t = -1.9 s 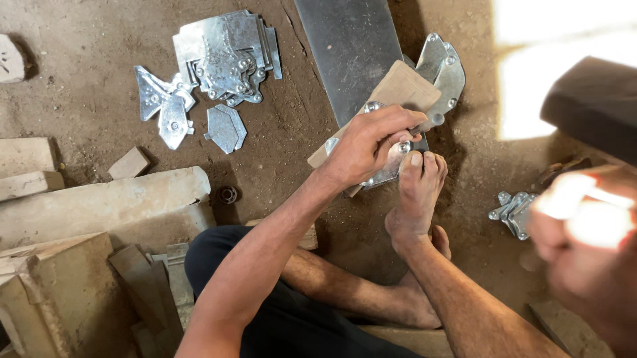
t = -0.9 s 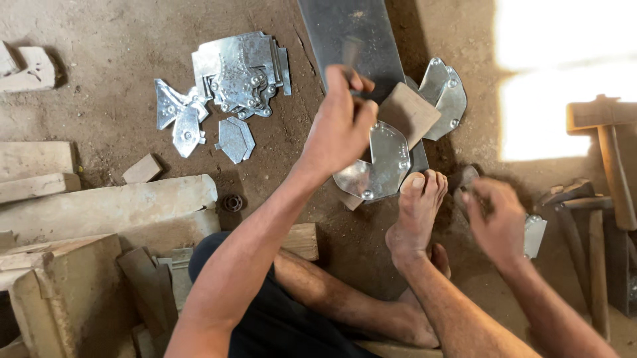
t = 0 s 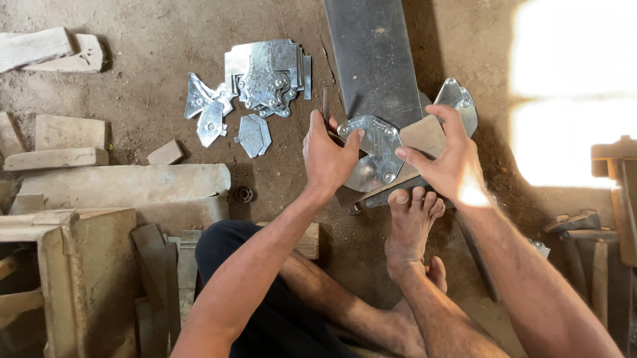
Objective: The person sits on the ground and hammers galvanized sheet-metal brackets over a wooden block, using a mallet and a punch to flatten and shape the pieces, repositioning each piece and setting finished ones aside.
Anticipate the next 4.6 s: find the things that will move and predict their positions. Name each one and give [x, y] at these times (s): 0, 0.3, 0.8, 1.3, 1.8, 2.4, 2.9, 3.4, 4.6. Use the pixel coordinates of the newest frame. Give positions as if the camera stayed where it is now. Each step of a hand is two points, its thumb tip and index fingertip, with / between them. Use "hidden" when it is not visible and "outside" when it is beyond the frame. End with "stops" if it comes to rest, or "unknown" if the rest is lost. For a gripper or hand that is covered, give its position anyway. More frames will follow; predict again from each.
steel hammer with wooden handle: [470, 239] [470, 239] [460, 212] [466, 185] [482, 160] [470, 145] [466, 146] [531, 163] [485, 153]
steel punch rod: [326, 111] [338, 111] [400, 126] [400, 138] [401, 139] [398, 138] [400, 140] [399, 142] [405, 147]
flat rectangular wooden block: [403, 151] [412, 161] [385, 169] stops
left hand: [360, 129]/[332, 129] [370, 133]/[339, 129] [398, 137]/[409, 127] [387, 144]/[400, 129] [382, 149]/[399, 130] [381, 147]/[397, 131] [384, 150]/[398, 134] [386, 150]/[399, 134] [382, 155]/[400, 141]
right hand: [405, 152]/[436, 112] [412, 168]/[446, 128] [455, 235]/[473, 223] [403, 208]/[408, 182] [382, 182]/[387, 162] [472, 204]/[474, 202] [470, 202]/[471, 191] [499, 216]/[493, 237] [468, 210]/[475, 217]

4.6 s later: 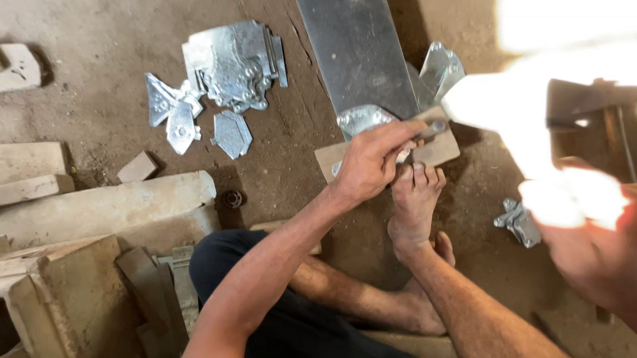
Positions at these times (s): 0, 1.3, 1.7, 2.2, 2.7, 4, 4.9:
steel hammer with wooden handle: [526, 129] [583, 138] [538, 126] [514, 184] [475, 221] [441, 163] [483, 168]
steel punch rod: [424, 132] [413, 127] [410, 120] [396, 98] [388, 89] [318, 72] [380, 113]
curved galvanized metal bracket: [380, 142] [380, 142] [380, 142] [380, 142] [380, 151] [359, 139] [359, 139]
flat rectangular wooden block: [388, 152] [388, 152] [388, 152] [388, 152] [391, 151] [362, 126] [362, 126]
left hand: [398, 145]/[419, 126] [401, 137]/[411, 117] [402, 134]/[413, 115] [396, 112]/[406, 97] [385, 131]/[379, 98] [341, 84]/[329, 79] [361, 122]/[380, 104]
right hand: [512, 197]/[518, 203] [509, 205]/[517, 226] [504, 200]/[513, 218] [502, 218]/[503, 230] [447, 136]/[454, 112] [435, 163]/[446, 153] [383, 180]/[384, 154]

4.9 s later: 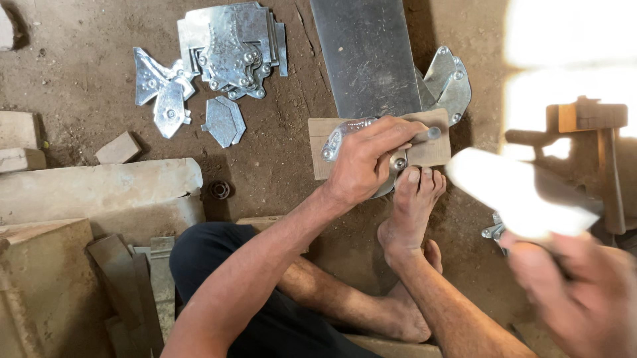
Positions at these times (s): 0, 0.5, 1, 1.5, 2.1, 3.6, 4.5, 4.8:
steel hammer with wooden handle: [526, 209] [531, 163] [536, 165] [546, 159] [525, 144] [514, 156] [486, 160] [516, 211]
steel punch rod: [420, 137] [422, 141] [423, 144] [423, 146] [421, 148] [414, 139] [418, 151] [396, 136]
left hand: [391, 146]/[422, 126] [397, 148]/[420, 127] [401, 149]/[420, 130] [400, 151]/[420, 132] [388, 154]/[419, 136] [401, 147]/[417, 131] [396, 154]/[420, 145] [388, 99]/[406, 102]
right hand: [401, 209]/[407, 181] [396, 205]/[405, 173] [393, 202]/[402, 171] [396, 195]/[404, 168] [401, 193]/[407, 171] [508, 233]/[505, 233] [498, 228]/[498, 244] [499, 227]/[489, 246]

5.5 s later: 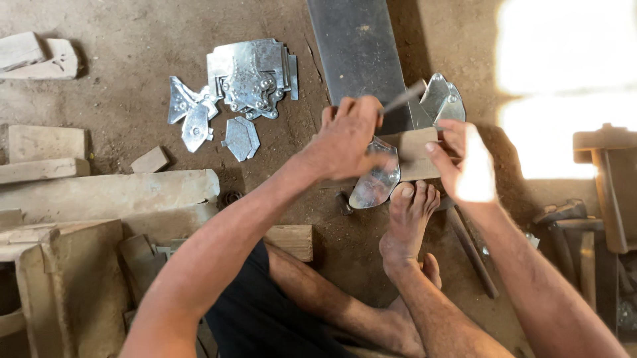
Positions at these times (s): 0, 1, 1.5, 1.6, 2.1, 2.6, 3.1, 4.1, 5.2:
steel hammer with wooden handle: [461, 231] [461, 231] [440, 200] [439, 201] [425, 173] [461, 148] [424, 129] [432, 141] [460, 138]
steel punch rod: [392, 103] [350, 68] [383, 98] [379, 92] [373, 124] [385, 133] [378, 134] [380, 141] [387, 142]
curved galvanized metal bracket: [376, 171] [317, 144] stops
flat rectangular wooden block: [396, 159] [383, 166] stops
left hand: [388, 158]/[375, 121] [355, 102]/[364, 98] [372, 121]/[385, 106] [372, 122]/[382, 106] [373, 134]/[382, 122] [369, 145]/[380, 127] [362, 145]/[375, 127] [367, 148]/[378, 134] [369, 152]/[381, 137]
right hand: [432, 146]/[443, 122] [448, 202]/[461, 188] [449, 230]/[463, 223] [448, 231]/[463, 223] [383, 211]/[381, 180] [377, 214]/[382, 179] [369, 209]/[376, 178] [374, 206]/[378, 180] [378, 195]/[381, 176]

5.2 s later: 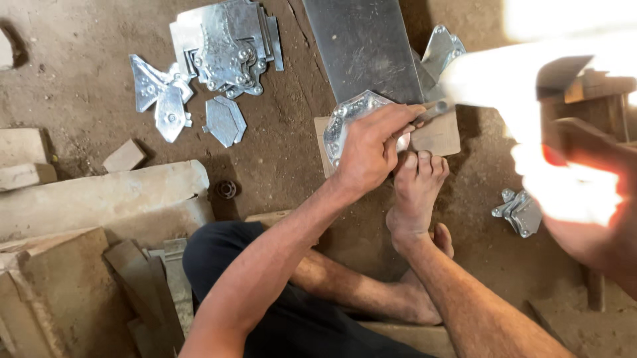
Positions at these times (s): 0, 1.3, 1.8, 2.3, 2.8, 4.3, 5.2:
steel hammer with wooden handle: [526, 101] [495, 108] [495, 115] [515, 150] [468, 202] [564, 174] [562, 135]
steel punch rod: [426, 113] [412, 112] [417, 118] [402, 96] [383, 69] [421, 123] [414, 130]
curved galvanized metal bracket: [365, 122] [365, 122] [365, 122] [365, 122] [390, 126] [361, 135] [361, 135]
left hand: [403, 127]/[420, 107] [400, 120]/[415, 101] [407, 127]/[421, 111] [396, 107]/[408, 97] [400, 136]/[367, 96] [405, 131]/[418, 112] [398, 137]/[410, 117]
right hand: [403, 172]/[408, 152] [400, 188]/[401, 158] [401, 194]/[405, 160] [451, 183]/[453, 185] [452, 113]/[453, 97] [401, 196]/[405, 161] [391, 192]/[397, 159]

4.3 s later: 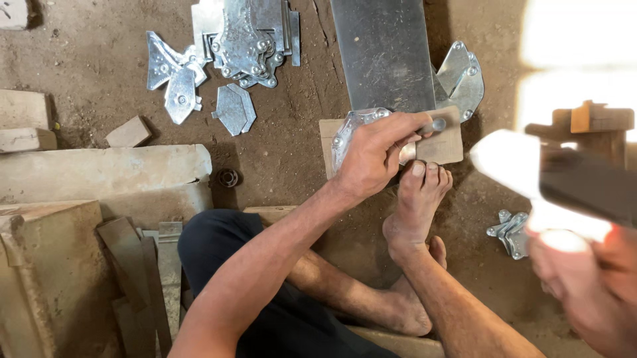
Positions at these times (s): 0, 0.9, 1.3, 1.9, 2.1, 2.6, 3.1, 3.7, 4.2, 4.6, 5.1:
steel hammer with wooden handle: [559, 194] [562, 155] [555, 141] [558, 160] [575, 156] [569, 161] [549, 172] [594, 156] [520, 154] [560, 222] [568, 229]
steel punch rod: [426, 129] [419, 135] [420, 134] [420, 139] [422, 141] [422, 144] [416, 128] [421, 142] [428, 134] [382, 88] [433, 67]
curved galvanized metal bracket: [371, 139] [371, 139] [371, 139] [371, 139] [371, 139] [371, 139] [371, 139] [371, 139] [371, 139] [389, 134] [434, 112]
left hand: [410, 135]/[425, 118] [402, 140]/[416, 122] [400, 142]/[417, 122] [406, 143]/[419, 127] [404, 146]/[420, 130] [403, 149]/[420, 132] [400, 135]/[414, 121] [406, 147]/[423, 130] [408, 140]/[425, 126] [384, 137]/[367, 94] [454, 105]/[420, 80]
right hand: [398, 201]/[405, 166] [388, 196]/[398, 164] [394, 180]/[400, 160] [393, 185]/[398, 163] [390, 188]/[398, 164] [393, 185]/[401, 164] [390, 194]/[396, 169] [520, 225]/[520, 233] [513, 227]/[507, 246] [546, 249]/[518, 259] [548, 254]/[522, 263]

